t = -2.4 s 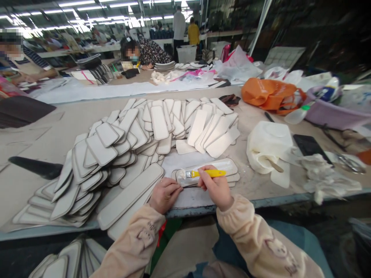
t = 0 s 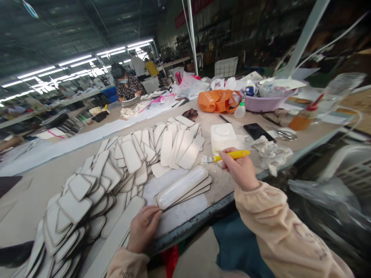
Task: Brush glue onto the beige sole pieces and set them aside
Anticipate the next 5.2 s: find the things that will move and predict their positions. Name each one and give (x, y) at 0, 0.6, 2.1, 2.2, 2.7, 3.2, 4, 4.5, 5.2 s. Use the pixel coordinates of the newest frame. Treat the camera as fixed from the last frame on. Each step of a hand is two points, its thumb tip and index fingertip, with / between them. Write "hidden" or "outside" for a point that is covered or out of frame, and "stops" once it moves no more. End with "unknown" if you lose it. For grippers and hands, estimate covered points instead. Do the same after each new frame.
yellow-handled glue brush: (226, 157) (243, 148) (218, 157) (213, 159) (205, 163) stops
thin plain beige sole liner: hidden (190, 154) (184, 181) (182, 183) (181, 184) (181, 185) stops
left hand: (159, 212)/(161, 212) (187, 162)/(182, 161) (162, 195)/(163, 193) (163, 195)/(162, 192) (162, 193)/(160, 189) (156, 215)/(158, 207) (161, 215)/(164, 206) stops
right hand: (222, 153)/(221, 158) (246, 142)/(240, 147) (209, 164)/(218, 157) (202, 167)/(211, 160) (199, 169)/(203, 165) (200, 169)/(203, 164) (201, 169)/(202, 166) stops

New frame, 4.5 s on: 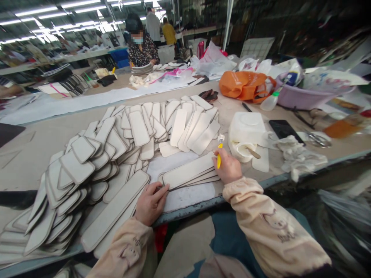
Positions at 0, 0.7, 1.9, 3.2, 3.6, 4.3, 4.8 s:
yellow-handled glue brush: (220, 152) (219, 153) (224, 151) (239, 144) (237, 149) (231, 152) (231, 153)
dark-edged beige sole piece: (189, 171) (189, 171) (189, 171) (202, 186) (210, 194) (206, 200) (207, 202)
thin plain beige sole liner: (189, 171) (189, 170) (190, 171) (208, 188) (215, 198) (211, 203) (212, 205)
left hand: (165, 193)/(170, 186) (165, 193)/(169, 186) (165, 193)/(169, 186) (211, 186)/(210, 187) (213, 220)/(215, 215) (211, 224)/(213, 214) (211, 224)/(216, 220)
right hand: (216, 158)/(215, 154) (217, 159)/(215, 155) (215, 160)/(218, 153) (222, 152)/(233, 147) (222, 155)/(232, 149) (217, 159)/(226, 152) (217, 159)/(226, 152)

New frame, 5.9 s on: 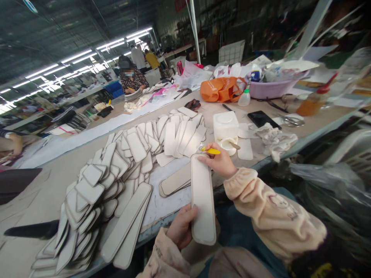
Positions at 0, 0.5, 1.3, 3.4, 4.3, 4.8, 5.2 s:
yellow-handled glue brush: (209, 151) (211, 150) (208, 152) (197, 155) (176, 177) (209, 155) (183, 175)
dark-edged beige sole piece: (203, 198) (203, 193) (200, 197) (82, 177) (88, 173) stops
thin plain beige sole liner: (203, 198) (203, 193) (199, 197) (82, 177) (88, 173) stops
left hand: (197, 204)/(208, 205) (202, 205)/(206, 199) (197, 188)/(203, 188) (86, 183)/(78, 183) (167, 197)/(169, 194) stops
right hand: (199, 158)/(206, 151) (199, 159)/(207, 151) (198, 159)/(205, 152) (192, 158)/(197, 156) (175, 175)/(174, 179) (207, 152)/(207, 156) (182, 172)/(181, 175)

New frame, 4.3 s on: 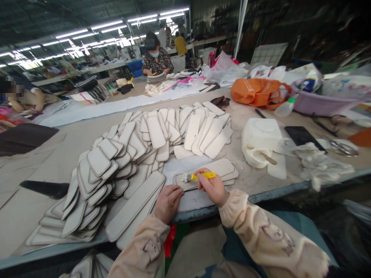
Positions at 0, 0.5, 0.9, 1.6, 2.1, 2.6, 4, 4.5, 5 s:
yellow-handled glue brush: (199, 176) (240, 162) (209, 176) (238, 166) (221, 178) (252, 159) (288, 151) (279, 151) (280, 146)
left hand: (182, 193)/(184, 190) (182, 193)/(183, 190) (182, 193)/(184, 191) (182, 193)/(183, 192) (182, 193)/(183, 192) (179, 188)/(180, 187) (203, 139)/(201, 139) (196, 135)/(193, 135) (190, 144)/(188, 146)
right hand: (199, 173)/(195, 177) (240, 158)/(236, 162) (211, 173)/(207, 176) (238, 163)/(233, 167) (218, 178)/(216, 176) (251, 158)/(245, 157) (288, 149)/(277, 148) (280, 149)/(270, 148) (270, 150)/(273, 143)

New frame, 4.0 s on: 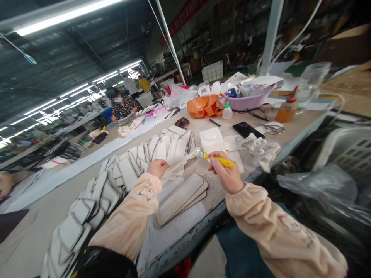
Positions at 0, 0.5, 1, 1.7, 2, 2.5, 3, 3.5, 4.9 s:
yellow-handled glue brush: (214, 158) (210, 160) (208, 157) (192, 170) (190, 171) (191, 172) (192, 171) (194, 172) (200, 173)
thin plain beige sole liner: (179, 164) (176, 164) (167, 170) (176, 197) stops
left hand: (168, 165)/(167, 166) (160, 164)/(159, 165) (147, 181)/(148, 181) (158, 206)/(159, 206) (147, 216)/(151, 213) (153, 230)/(159, 221) (153, 233)/(162, 222) stops
right hand: (212, 158)/(209, 158) (208, 160)/(206, 159) (203, 163)/(204, 156) (187, 179)/(189, 170) (186, 180)/(186, 172) (187, 180)/(187, 172) (189, 179)/(189, 171) (193, 179)/(190, 172) (196, 179)/(197, 174)

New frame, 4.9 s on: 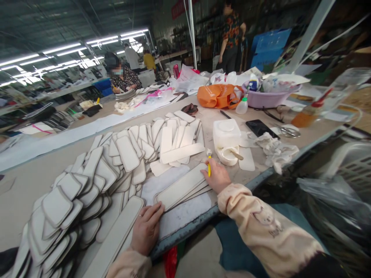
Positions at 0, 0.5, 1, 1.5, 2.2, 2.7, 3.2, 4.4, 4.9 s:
yellow-handled glue brush: (209, 164) (206, 162) (214, 155) (214, 161) (220, 162) (218, 162) (217, 163) (214, 171) (205, 172)
dark-edged beige sole piece: (181, 187) (179, 187) (191, 192) (186, 203) (205, 216) (203, 208) (205, 213) (160, 233) (41, 207)
thin plain beige sole liner: (181, 186) (178, 188) (193, 194) (191, 207) (213, 223) (209, 214) (210, 219) (153, 248) (27, 214)
left hand: (155, 215)/(164, 207) (150, 210)/(152, 197) (186, 200)/(183, 209) (185, 212)/(186, 215) (220, 247)/(217, 238) (205, 240)/(216, 233) (217, 264)/(219, 245) (144, 250)/(155, 238) (24, 204)/(37, 202)
right hand: (205, 169)/(206, 165) (199, 170)/(204, 163) (202, 166)/(211, 157) (203, 171)/(212, 163) (209, 170)/(217, 164) (207, 170)/(215, 163) (206, 169)/(215, 163) (202, 176)/(211, 169) (196, 177)/(204, 172)

